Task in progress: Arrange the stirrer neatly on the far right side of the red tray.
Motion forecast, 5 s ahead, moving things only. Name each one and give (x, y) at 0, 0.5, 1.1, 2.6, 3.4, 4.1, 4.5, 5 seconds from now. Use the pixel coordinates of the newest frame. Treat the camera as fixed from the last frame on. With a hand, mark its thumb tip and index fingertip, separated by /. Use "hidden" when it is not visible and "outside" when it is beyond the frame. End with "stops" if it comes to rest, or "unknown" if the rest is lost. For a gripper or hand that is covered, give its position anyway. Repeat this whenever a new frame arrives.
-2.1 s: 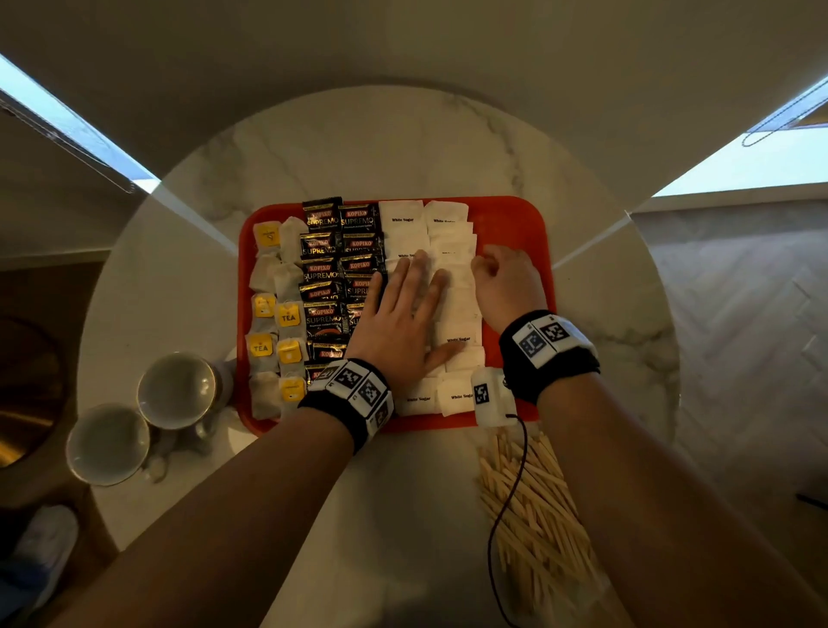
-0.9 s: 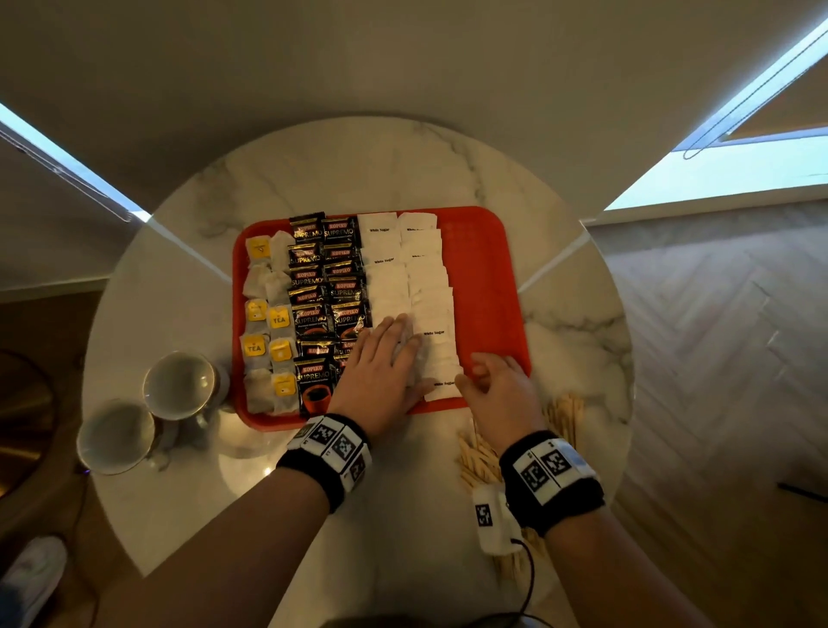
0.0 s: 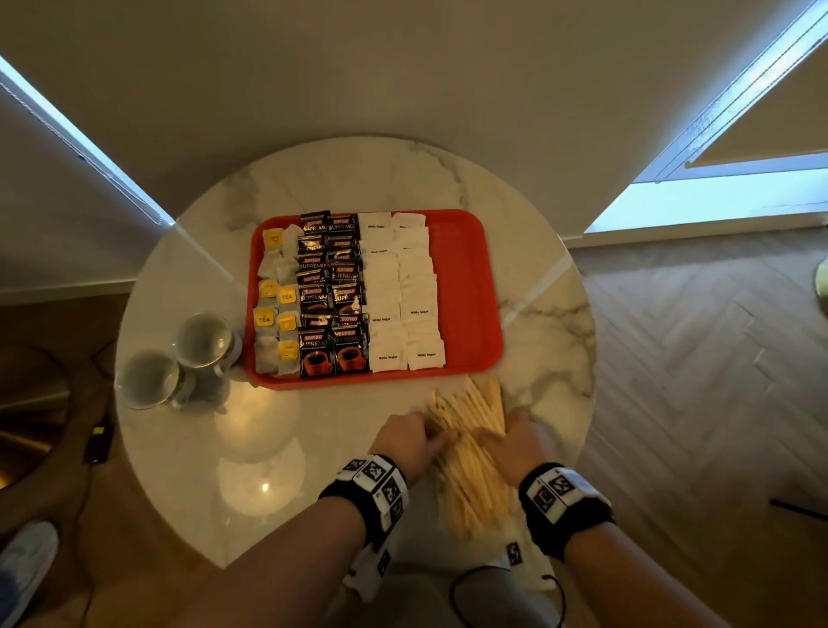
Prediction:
bunch of wooden stirrers: (471, 456) (390, 468) (372, 461) (342, 378) (352, 345) (336, 327) (391, 406) (378, 379)
left hand: (456, 431)/(429, 439) (382, 440)/(370, 430) (365, 447)/(347, 420) (355, 352)/(367, 363) (385, 337)/(381, 349) (367, 334)/(356, 350) (410, 413)/(410, 386) (407, 372)/(400, 379)
right hand: (477, 427)/(504, 428) (386, 449)/(408, 442) (400, 440)/(409, 424) (349, 405)/(355, 372) (356, 407)/(358, 369) (333, 411)/(365, 362) (365, 329)/(363, 350) (414, 322)/(393, 338)

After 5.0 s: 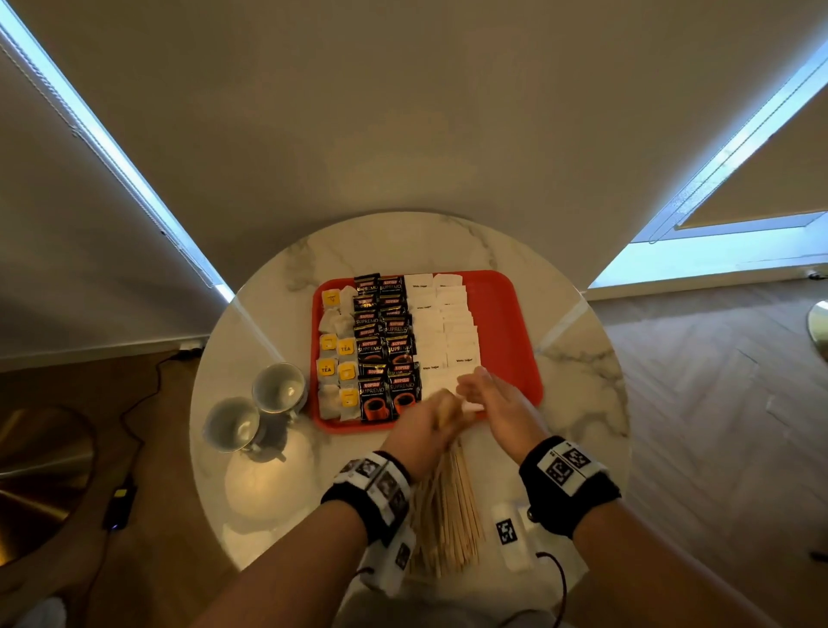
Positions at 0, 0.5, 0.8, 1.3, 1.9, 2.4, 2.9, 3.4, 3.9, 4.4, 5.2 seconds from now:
bunch of wooden stirrers: (446, 417) (417, 367) (419, 377) (459, 407) (495, 340) (504, 328) (497, 334) stops
bunch of wooden stirrers: (446, 508) (446, 508) (446, 508) (446, 508) (446, 508) (446, 508) (446, 508) (436, 495) (430, 464) (432, 434) (433, 435)
left hand: (473, 410)/(466, 416) (437, 337)/(431, 351) (442, 348)/(434, 358) (481, 418)/(469, 422) (527, 323)/(515, 335) (502, 321)/(507, 320) (471, 346)/(479, 347) (434, 491)/(415, 481) (433, 485)/(419, 469) (442, 458)/(437, 426) (461, 432)/(451, 429)
right hand: (478, 366)/(456, 381) (415, 472)/(421, 472) (415, 479)/(423, 472) (478, 328)/(469, 333) (503, 373)/(503, 362) (520, 333)/(518, 337) (493, 388)/(498, 390) (421, 471)/(448, 479) (431, 471)/(427, 462) (431, 439)/(435, 433) (417, 373)/(417, 391)

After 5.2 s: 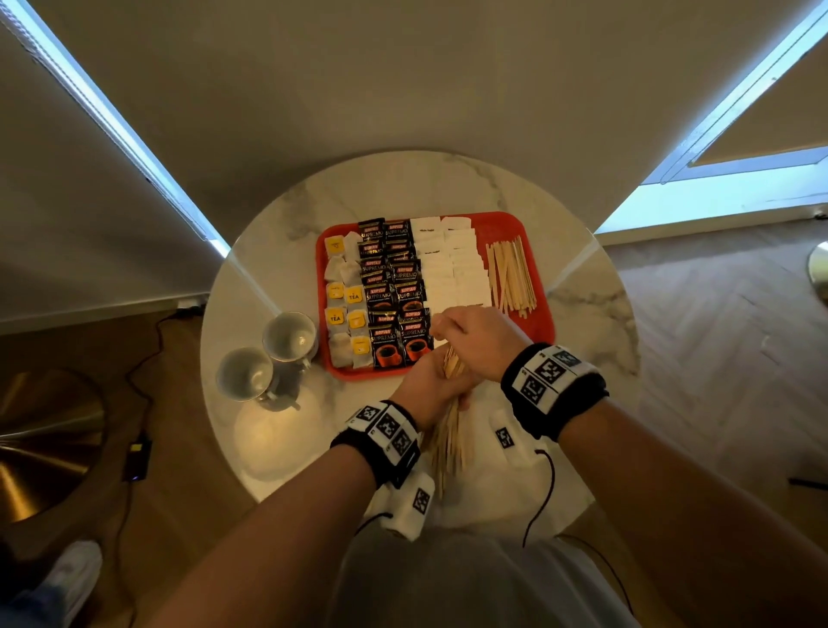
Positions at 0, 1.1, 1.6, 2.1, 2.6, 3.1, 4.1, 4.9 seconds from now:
bunch of wooden stirrers: (452, 375) (425, 327) (418, 314) (467, 381) (446, 358) (431, 331) (512, 273) (510, 268)
left hand: (481, 371)/(470, 369) (450, 299)/(447, 310) (447, 318)/(438, 333) (488, 394)/(482, 377) (474, 358)/(464, 368) (458, 316)/(453, 327) (519, 262)/(520, 279) (508, 262)/(524, 265)
right hand: (435, 313)/(435, 333) (425, 419)/(430, 417) (432, 415)/(447, 426) (459, 316)/(445, 347) (494, 315)/(478, 337) (427, 416)/(433, 421) (525, 275)/(517, 272) (521, 274)/(524, 267)

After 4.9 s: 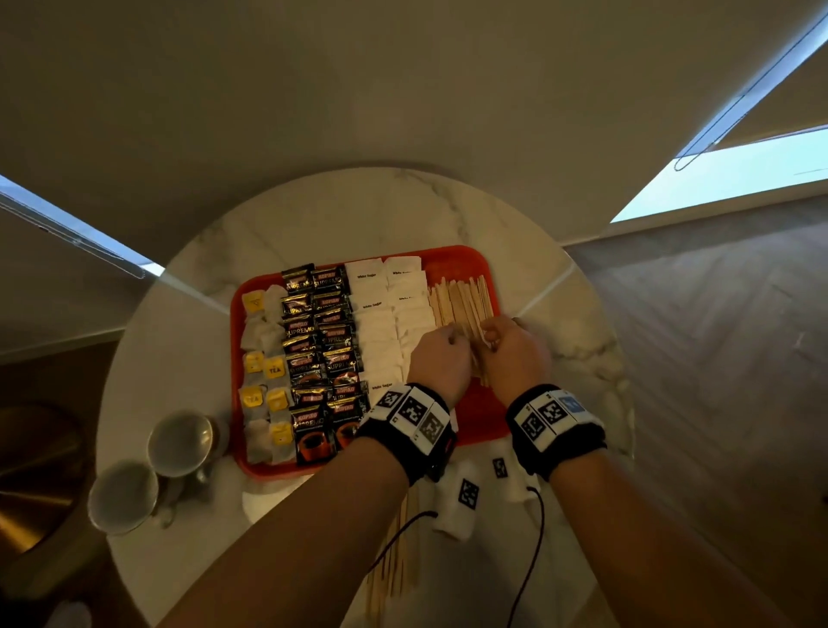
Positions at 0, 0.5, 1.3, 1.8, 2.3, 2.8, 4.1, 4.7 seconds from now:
bunch of wooden stirrers: (395, 559) (395, 559) (391, 538) (418, 506) (424, 484) (434, 480) (398, 559) (369, 558)
single wooden stirrer: hidden hidden (206, 626) (206, 626) (206, 626) (255, 559) (347, 552) hidden
left hand: (456, 333)/(473, 342) (341, 502)/(342, 500) (325, 591)/(332, 557) (329, 568)/(335, 532) (340, 552)/(343, 519) (287, 562)/(276, 545) (361, 494)/(388, 507) (367, 511)/(389, 510)
right hand: (476, 341)/(483, 327) (416, 520)/(423, 503) (375, 529)/(418, 499) (415, 522)/(423, 512) (432, 512)/(434, 497) (438, 511)/(442, 497) (375, 547)/(370, 518) (352, 562)/(370, 538)

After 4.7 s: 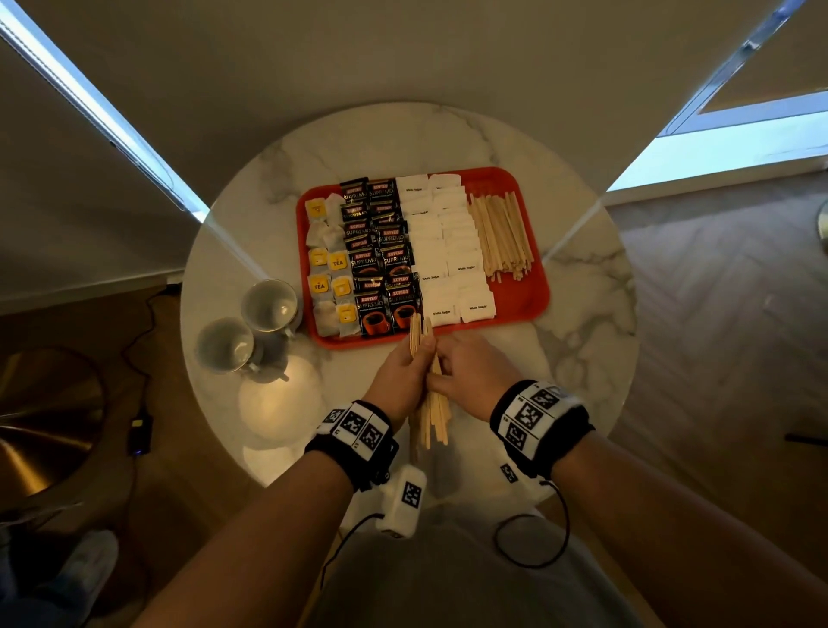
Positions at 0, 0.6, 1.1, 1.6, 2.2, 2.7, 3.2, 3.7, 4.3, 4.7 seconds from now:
bunch of wooden stirrers: (430, 382) (376, 373) (375, 387) (428, 375) (506, 320) (533, 249) (510, 236) (519, 254) (505, 217) (501, 226)
left hand: (435, 331)/(447, 342) (390, 337)/(389, 358) (388, 357)/(388, 381) (435, 324)/(447, 345) (539, 289)/(536, 312) (542, 188)/(539, 225) (527, 213)/(529, 239) (517, 210)/(516, 232) (494, 212)/(494, 219) (487, 211)/(481, 213)
right hand: (421, 375)/(432, 363) (449, 480)/(455, 461) (458, 464)/(456, 457) (439, 351)/(445, 365) (544, 261)/(518, 276) (516, 354)/(509, 351) (514, 351)/(509, 350) (522, 263)/(512, 258) (506, 220)/(507, 226) (511, 227)/(516, 221)

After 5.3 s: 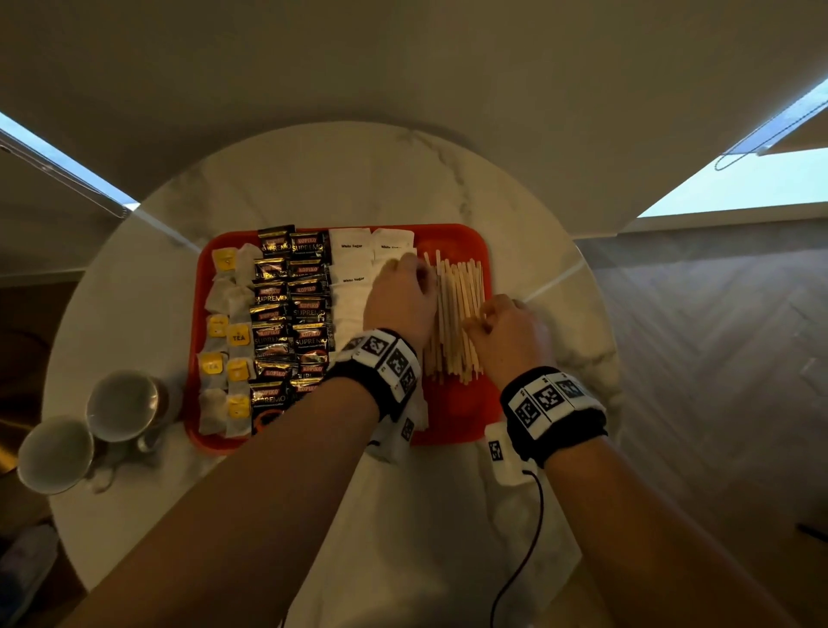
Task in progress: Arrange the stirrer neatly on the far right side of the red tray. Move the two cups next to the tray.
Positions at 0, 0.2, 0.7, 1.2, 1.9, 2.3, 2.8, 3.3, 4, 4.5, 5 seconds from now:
left hand: (434, 268)/(426, 266) (434, 261)/(433, 242) (463, 267)/(453, 252) (467, 279)/(452, 259) (486, 292)/(469, 251) (476, 287)/(459, 254) (469, 285)/(454, 251) (444, 322)/(433, 301) (442, 316)/(436, 302) (430, 321)/(424, 316) (276, 501)/(285, 462)
right hand: (468, 316)/(484, 310) (464, 321)/(480, 308) (438, 414)/(429, 402) (441, 416)/(430, 381) (459, 420)/(451, 397) (434, 417)/(426, 387) (466, 349)/(471, 324) (457, 333)/(473, 314) (461, 341)/(473, 315) (464, 348)/(476, 321) (451, 465)/(451, 447)

